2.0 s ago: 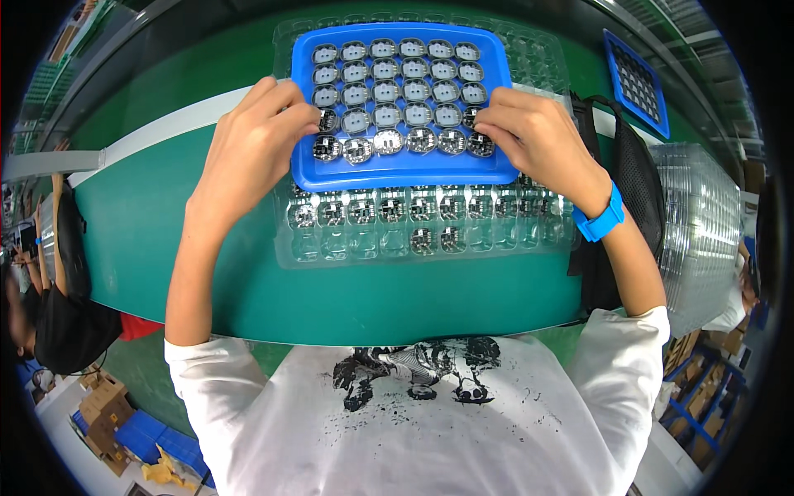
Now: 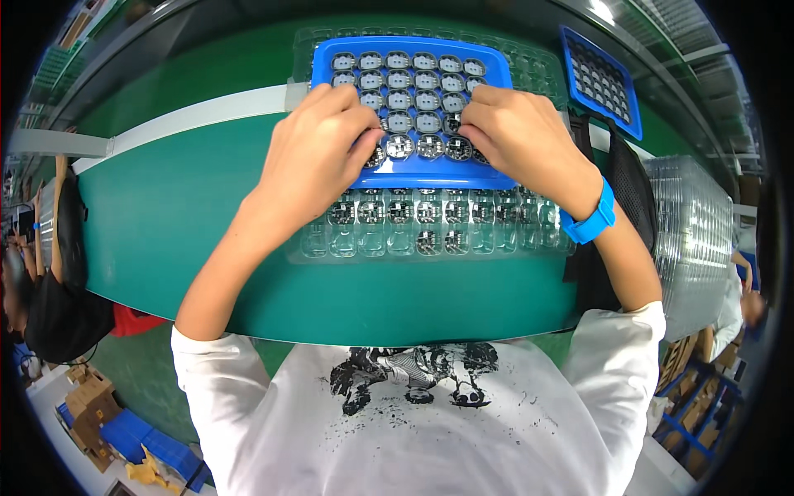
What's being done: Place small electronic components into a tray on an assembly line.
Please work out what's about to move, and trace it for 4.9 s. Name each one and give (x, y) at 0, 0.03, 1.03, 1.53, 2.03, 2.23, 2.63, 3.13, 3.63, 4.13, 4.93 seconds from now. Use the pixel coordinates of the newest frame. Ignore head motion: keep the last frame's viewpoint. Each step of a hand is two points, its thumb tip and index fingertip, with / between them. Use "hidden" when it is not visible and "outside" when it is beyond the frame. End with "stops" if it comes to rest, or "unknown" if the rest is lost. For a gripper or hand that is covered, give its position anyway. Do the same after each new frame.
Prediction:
small round circuit board: (376, 125) (376, 125) (373, 126) (377, 128) (377, 128) (378, 128) (376, 138) (384, 147) (383, 155) (382, 164) (380, 182)
small round circuit board: (455, 124) (454, 123) (450, 126) hidden hidden hidden (463, 177) stops
left hand: (369, 135)/(363, 131) (372, 135)/(366, 132) (354, 138)/(356, 136) (360, 136)/(356, 137) (357, 136)/(358, 137) (349, 139)/(355, 137) (349, 148)/(355, 149) (355, 174)/(362, 170) (373, 185)/(371, 172) (357, 196)/(360, 191) (354, 199)/(361, 192)
right hand: (470, 128)/(476, 123) (469, 130)/(476, 125) (462, 135)/(470, 130) (430, 138)/(418, 123) (400, 147)/(395, 135) (399, 146)/(396, 133) (509, 44)/(515, 49) (528, 57)/(525, 51) (531, 64)/(527, 63) (425, 197)/(405, 176) unknown

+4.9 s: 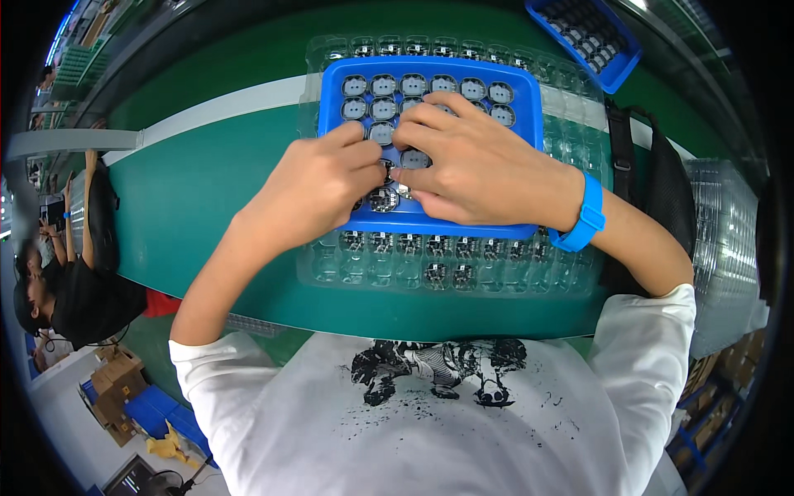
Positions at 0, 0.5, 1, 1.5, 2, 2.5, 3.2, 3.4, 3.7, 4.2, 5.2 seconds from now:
small round circuit board: (386, 169) (408, 144) stops
small round circuit board: (434, 274) (434, 274) (430, 273) (422, 223) (409, 157) (417, 158) (417, 154) (416, 155) (415, 150) (417, 154) (440, 133)
small round circuit board: (463, 277) (463, 277) (456, 282) (443, 151) (437, 155) (437, 160) (437, 157) hidden hidden hidden (436, 157)
left hand: (361, 187)/(367, 180) (352, 191)/(354, 171) (416, 308)/(416, 292) (422, 308)/(428, 294) (389, 171)/(391, 161) (402, 167)/(402, 158) (394, 166)/(399, 162) (389, 166)/(402, 162) (388, 166)/(396, 161) (404, 162)/(406, 152) (331, 236)/(298, 189)

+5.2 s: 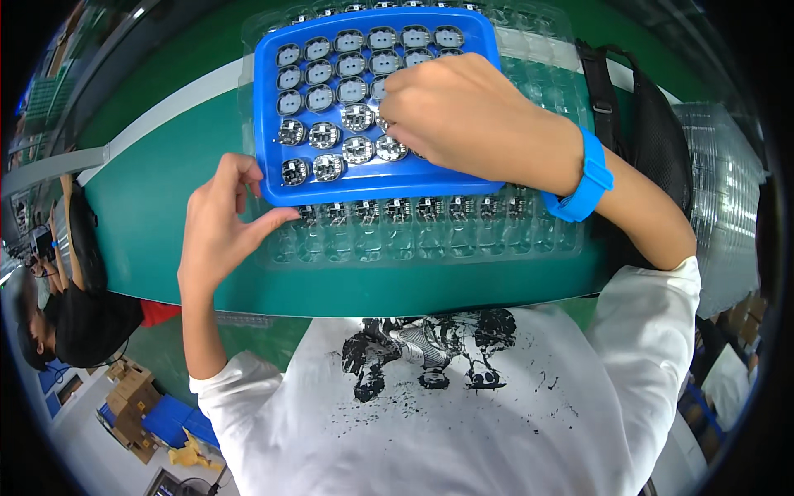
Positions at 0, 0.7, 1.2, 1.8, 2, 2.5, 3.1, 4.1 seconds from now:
small round circuit board: (388, 118) (418, 88) stops
small round circuit board: (304, 215) (305, 217) (308, 158) (316, 78) (319, 79) (313, 83) stops
small round circuit board: (517, 207) (516, 207) (478, 59) (475, 61) (478, 62) (470, 59) stops
small round circuit board: (397, 210) (397, 210) (397, 210) (397, 210) (397, 210) (397, 210) (361, 215) (346, 71)
small round circuit board: hidden hidden (485, 207) (485, 207) (485, 207) (485, 207) (490, 65) (448, 62)
left hand: (294, 220)/(250, 178) (305, 243)/(294, 226) (293, 238)/(288, 231) (303, 89)/(300, 83) (295, 94)/(296, 90) (292, 93)/(294, 83) (348, 246)/(347, 233) (332, 84)/(326, 80)
right hand: (402, 125)/(414, 118) (543, 221)/(545, 214) (503, 66)/(506, 58) (497, 73)/(500, 65) (498, 74)/(500, 66) (516, 184)/(517, 170) (516, 85)/(512, 74) (472, 71)/(465, 63)

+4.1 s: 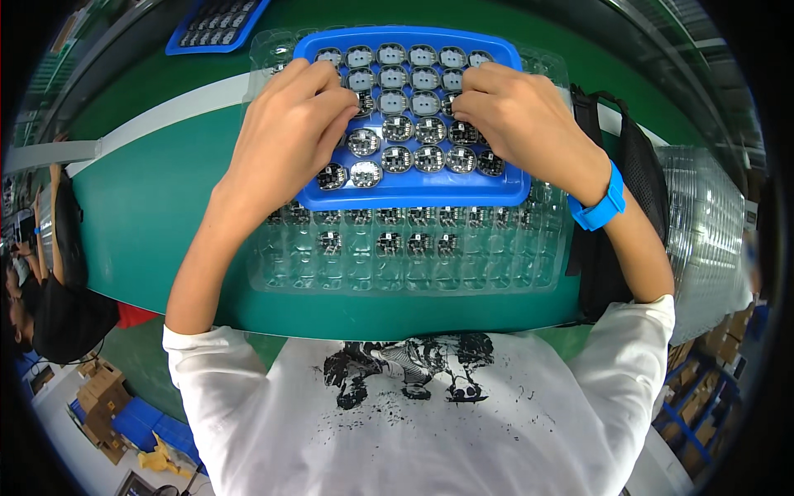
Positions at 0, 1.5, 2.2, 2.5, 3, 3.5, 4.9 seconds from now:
small round circuit board: (329, 242) (329, 242) (336, 241) (323, 171) (398, 105) (400, 108) (392, 104)
small round circuit board: (390, 243) (390, 243) (390, 243) (390, 243) (390, 243) (390, 243) (335, 100)
small round circuit board: (419, 244) (419, 244) (420, 244) (425, 189) (424, 104) stops
small round circuit board: (448, 246) (448, 246) (448, 246) (448, 246) (448, 246) (448, 246) (498, 76)
left hand: (347, 114)/(342, 110) (358, 115)/(354, 111) (324, 264)/(324, 254) (306, 191)/(303, 181) (392, 110)/(386, 106) (384, 114)/(384, 104) (324, 115)/(323, 107)
right hand: (475, 116)/(470, 109) (401, 128)/(384, 107) (443, 270)/(447, 266) (457, 205)/(457, 195) (441, 113)/(450, 108) (442, 116)/(450, 111) (515, 85)/(517, 79)

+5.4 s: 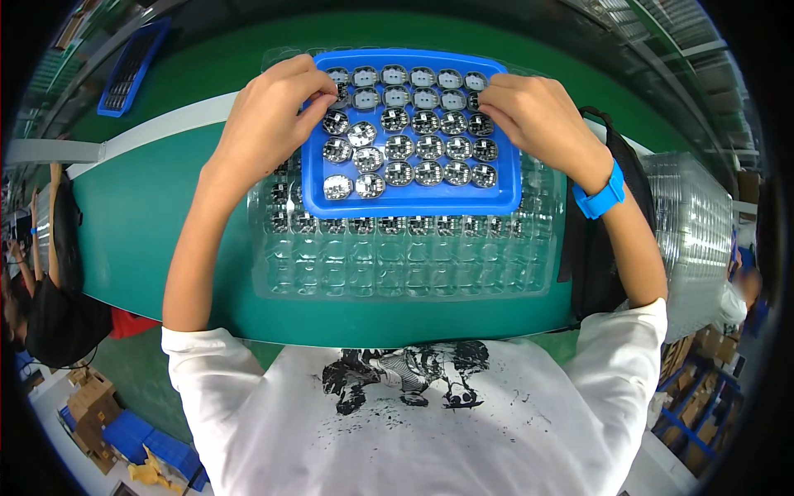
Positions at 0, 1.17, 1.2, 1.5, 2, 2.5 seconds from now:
small round circuit board: (279, 223) (279, 223) (279, 223) (279, 223) (279, 219) (318, 87)
small round circuit board: (516, 228) (516, 228) (516, 228) (516, 228) (519, 230) (477, 85)
left hand: (326, 98)/(324, 93) (328, 105)/(327, 100) (328, 104)/(327, 99) (300, 109)/(305, 99) (269, 237)/(272, 218) (305, 93)/(302, 88)
right hand: (488, 109)/(492, 104) (483, 109)/(482, 104) (482, 108)/(481, 104) (483, 109)/(482, 103) (531, 245)/(530, 231) (499, 91)/(501, 84)

